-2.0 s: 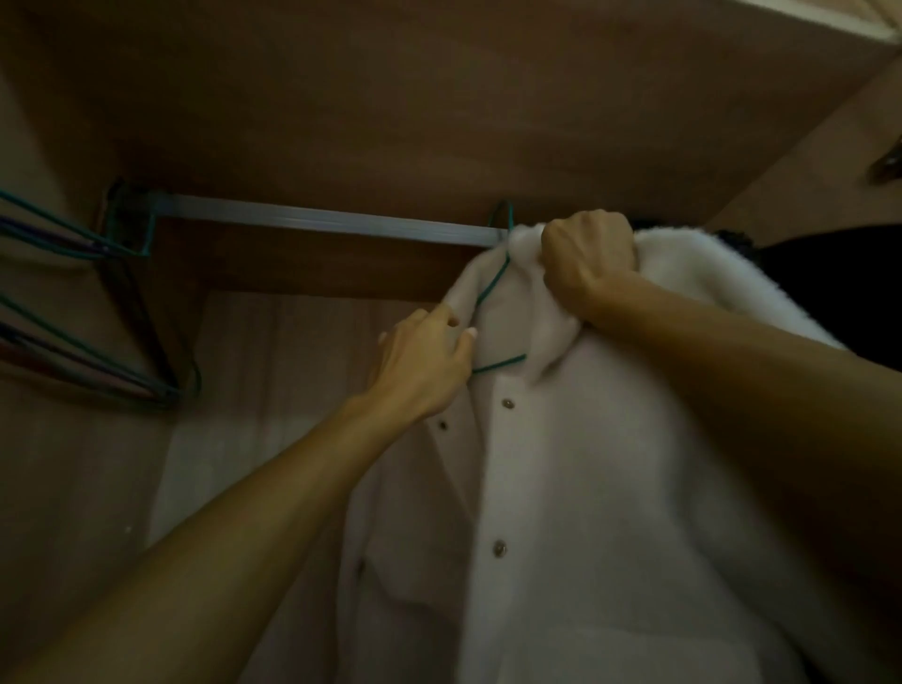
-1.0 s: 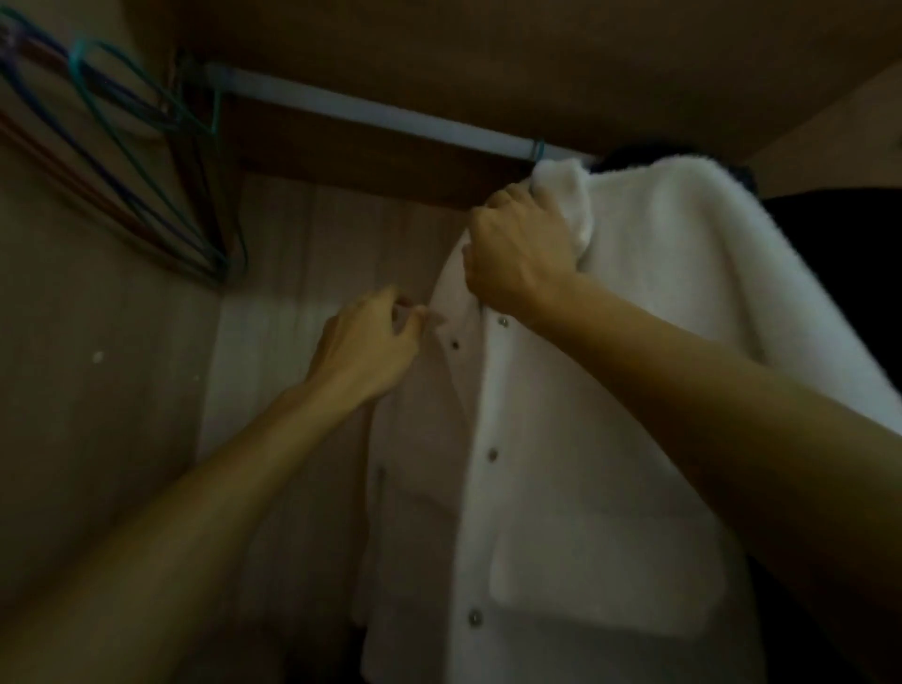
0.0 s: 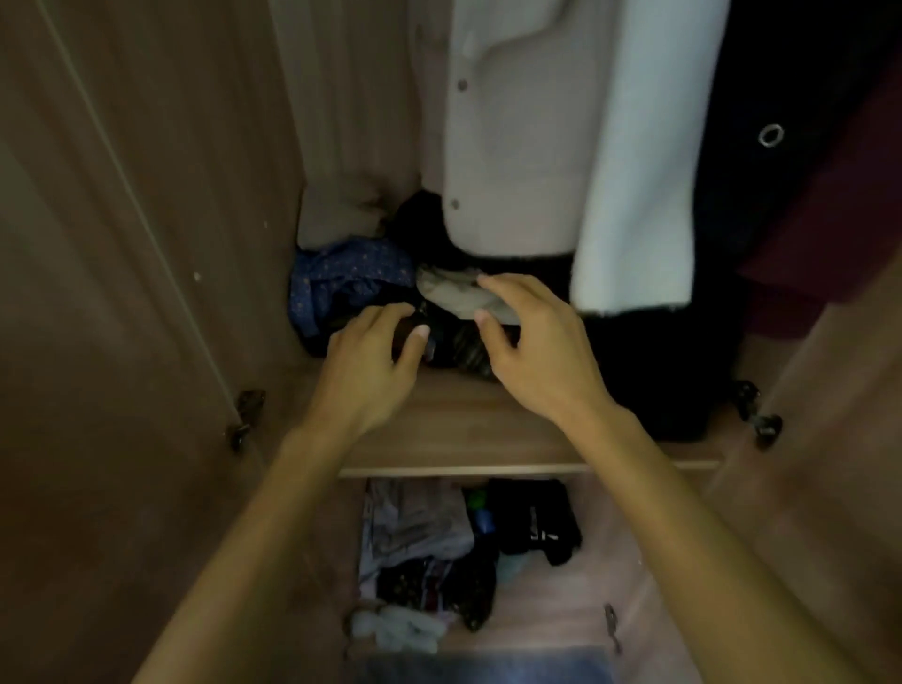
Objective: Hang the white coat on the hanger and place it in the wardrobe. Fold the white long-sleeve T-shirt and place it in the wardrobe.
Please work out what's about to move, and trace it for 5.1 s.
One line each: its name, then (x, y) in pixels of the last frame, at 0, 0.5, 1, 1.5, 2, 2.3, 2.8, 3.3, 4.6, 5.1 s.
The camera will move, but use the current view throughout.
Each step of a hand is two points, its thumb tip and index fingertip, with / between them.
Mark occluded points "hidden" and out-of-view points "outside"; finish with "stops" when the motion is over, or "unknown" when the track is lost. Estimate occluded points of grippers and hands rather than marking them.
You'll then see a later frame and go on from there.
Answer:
left hand: (421, 328)/(412, 308) (455, 550)/(450, 494) outside unknown
right hand: (479, 311)/(480, 277) (595, 575)/(605, 532) outside unknown

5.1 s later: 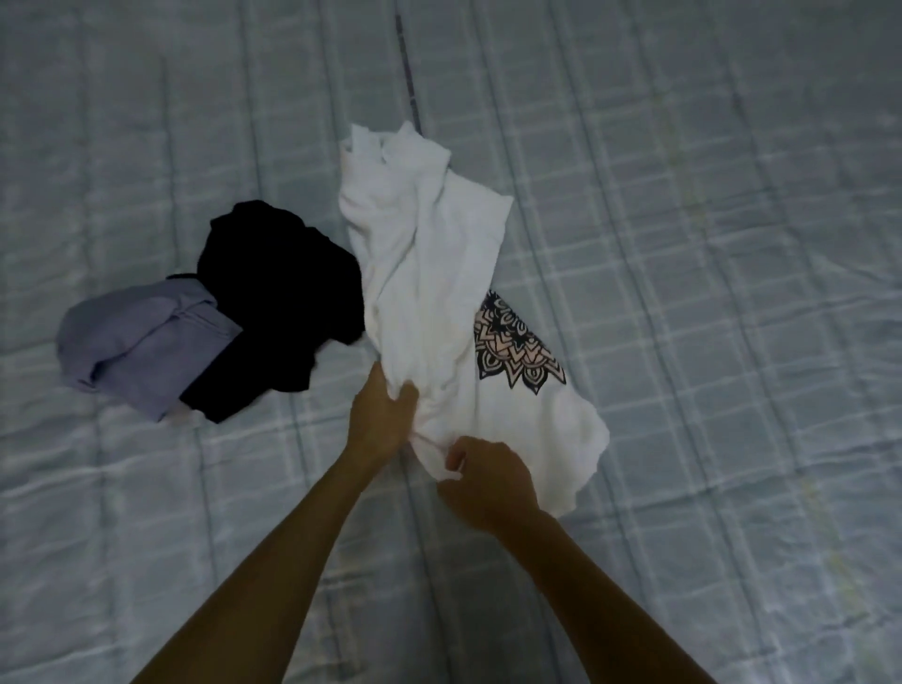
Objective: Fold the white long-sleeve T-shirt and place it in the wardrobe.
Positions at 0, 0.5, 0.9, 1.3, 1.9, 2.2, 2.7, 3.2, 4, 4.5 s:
white long-sleeve T-shirt with mandala print: (451, 324) (430, 504) (434, 668) (494, 634) (481, 490) (489, 551) outside hidden hidden hidden
left hand: (413, 376)/(400, 353) (406, 615)/(391, 550) outside outside (527, 617)/(522, 598) (558, 650)/(567, 615) outside unknown
right hand: (443, 478)/(447, 462) (422, 589)/(449, 560) (571, 675)/(563, 606) outside (555, 676)/(554, 631) (543, 656)/(557, 605) unknown

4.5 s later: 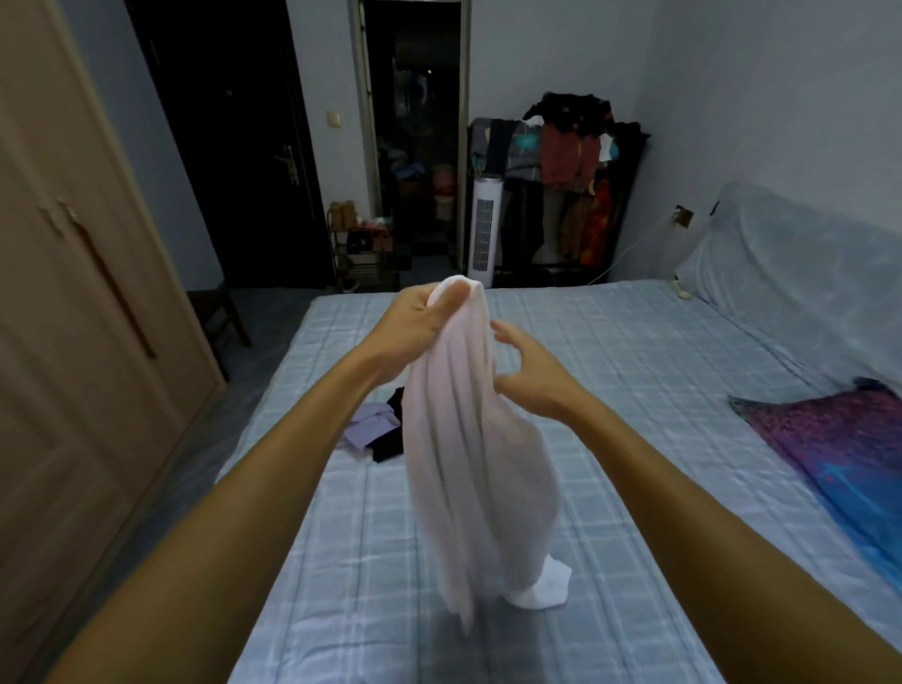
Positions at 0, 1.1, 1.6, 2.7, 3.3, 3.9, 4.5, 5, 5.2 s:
white long-sleeve T-shirt with mandala print: (476, 458) (442, 461) (475, 441) (487, 486) (479, 500) (481, 523) (481, 529) (475, 521) (469, 522)
left hand: (465, 280)/(476, 303) (316, 297)/(288, 332) (319, 263)/(303, 294) (456, 454)/(448, 451) (459, 629)/(450, 586) (391, 667)/(410, 639) (500, 560)/(500, 546) (469, 507)/(469, 521) (490, 540)/(466, 526)
right hand: (490, 382)/(485, 326) (540, 345)/(536, 322) (672, 255)/(667, 265) (512, 448)/(512, 449) (502, 619)/(518, 580) (551, 673)/(542, 649) (591, 603)/(607, 599) (456, 640)/(447, 624) (478, 608)/(470, 610)

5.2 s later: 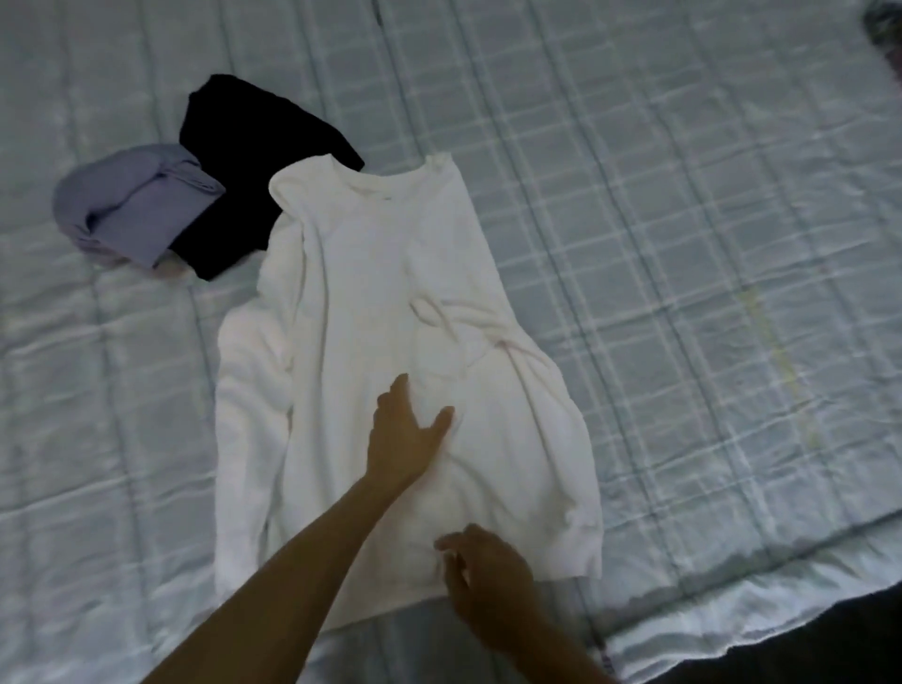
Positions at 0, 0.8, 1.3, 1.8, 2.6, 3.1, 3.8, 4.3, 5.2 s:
white long-sleeve T-shirt with mandala print: (406, 388) (402, 377) (396, 380) (401, 374) (419, 386) (428, 377) (419, 388) (371, 412) (339, 411)
left hand: (448, 406)/(404, 377) (361, 430)/(330, 425) (368, 475)/(356, 453) (253, 510)/(214, 511) (546, 489)/(545, 475) (369, 501)/(336, 455) (323, 527)/(304, 539) (282, 569)/(267, 561) (272, 561)/(246, 540)
right hand: (444, 548)/(431, 534) (437, 503)/(441, 474) (393, 539)/(408, 546) (352, 551)/(353, 522) (542, 526)/(536, 542) (497, 500)/(490, 479) (546, 507)/(546, 482) (396, 624)/(392, 599) (378, 589)/(389, 528)

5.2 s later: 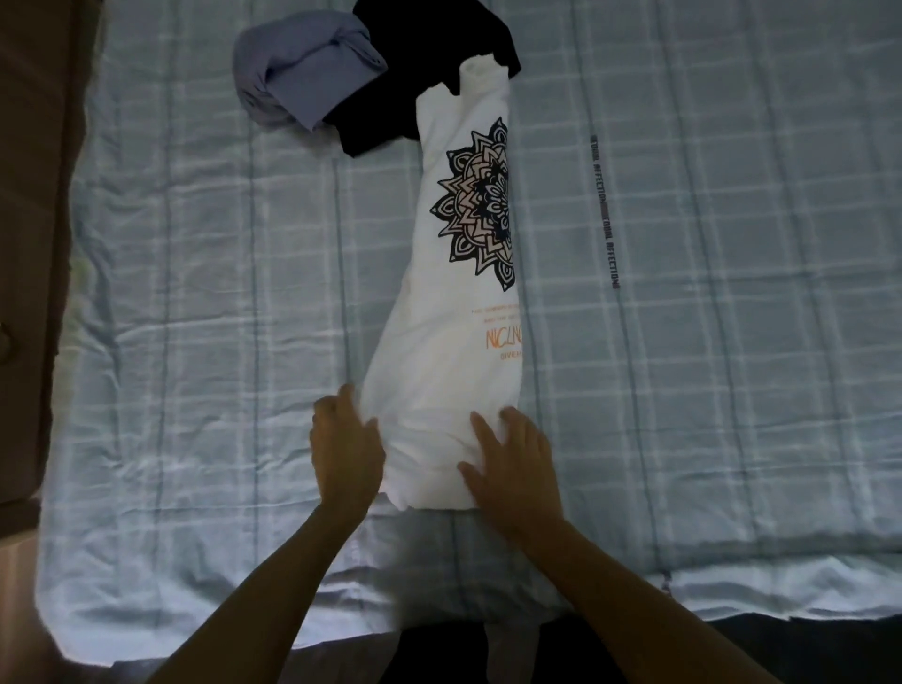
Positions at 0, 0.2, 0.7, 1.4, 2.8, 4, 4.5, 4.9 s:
white long-sleeve T-shirt with mandala print: (458, 296) (465, 297) (461, 326) (518, 586) (482, 446) (497, 389) (516, 398) hidden
left hand: (373, 415)/(354, 391) (449, 499)/(437, 439) (422, 487)/(431, 442) (451, 526)/(437, 478) (475, 416)/(460, 348) (523, 464)/(492, 392) (480, 440)/(483, 371) (133, 623)/outside
right hand: (464, 465)/(481, 416) (476, 507)/(474, 440) (482, 501)/(480, 445) (567, 563)/(567, 500) (503, 412)/(501, 374) (515, 462)/(523, 388) (540, 427)/(525, 353) (287, 511)/(24, 382)

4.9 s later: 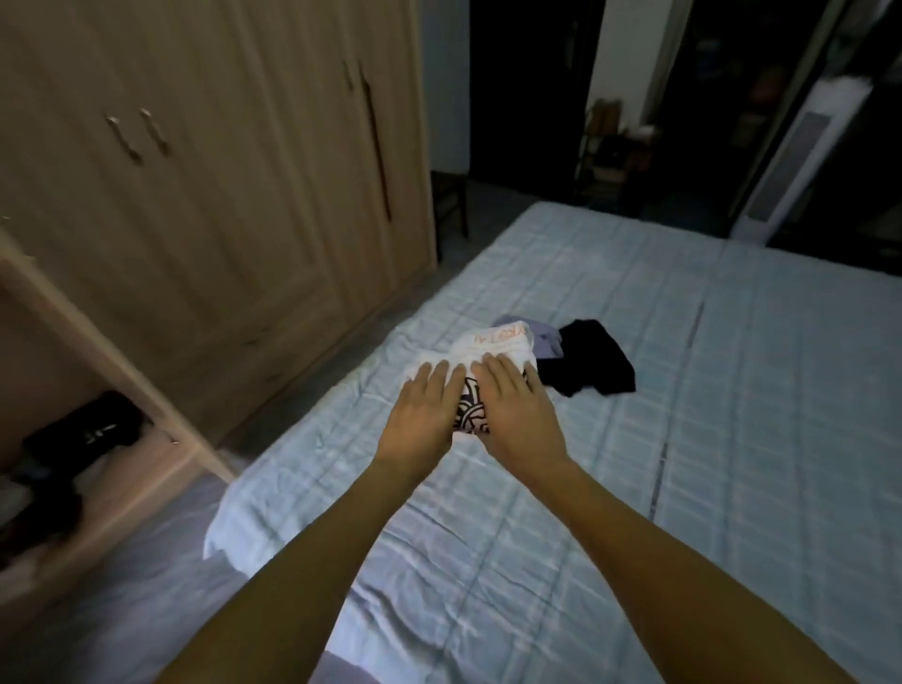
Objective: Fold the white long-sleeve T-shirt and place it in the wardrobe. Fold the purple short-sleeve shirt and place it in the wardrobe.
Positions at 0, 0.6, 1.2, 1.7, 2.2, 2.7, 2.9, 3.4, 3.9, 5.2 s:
white long-sleeve T-shirt with mandala print: (472, 374) outside outside outside outside outside outside outside outside hidden
left hand: (432, 433)/(451, 375) outside outside outside outside outside outside outside outside outside
right hand: (482, 430)/(484, 370) outside outside outside outside outside outside outside outside (36, 491)/(97, 465)

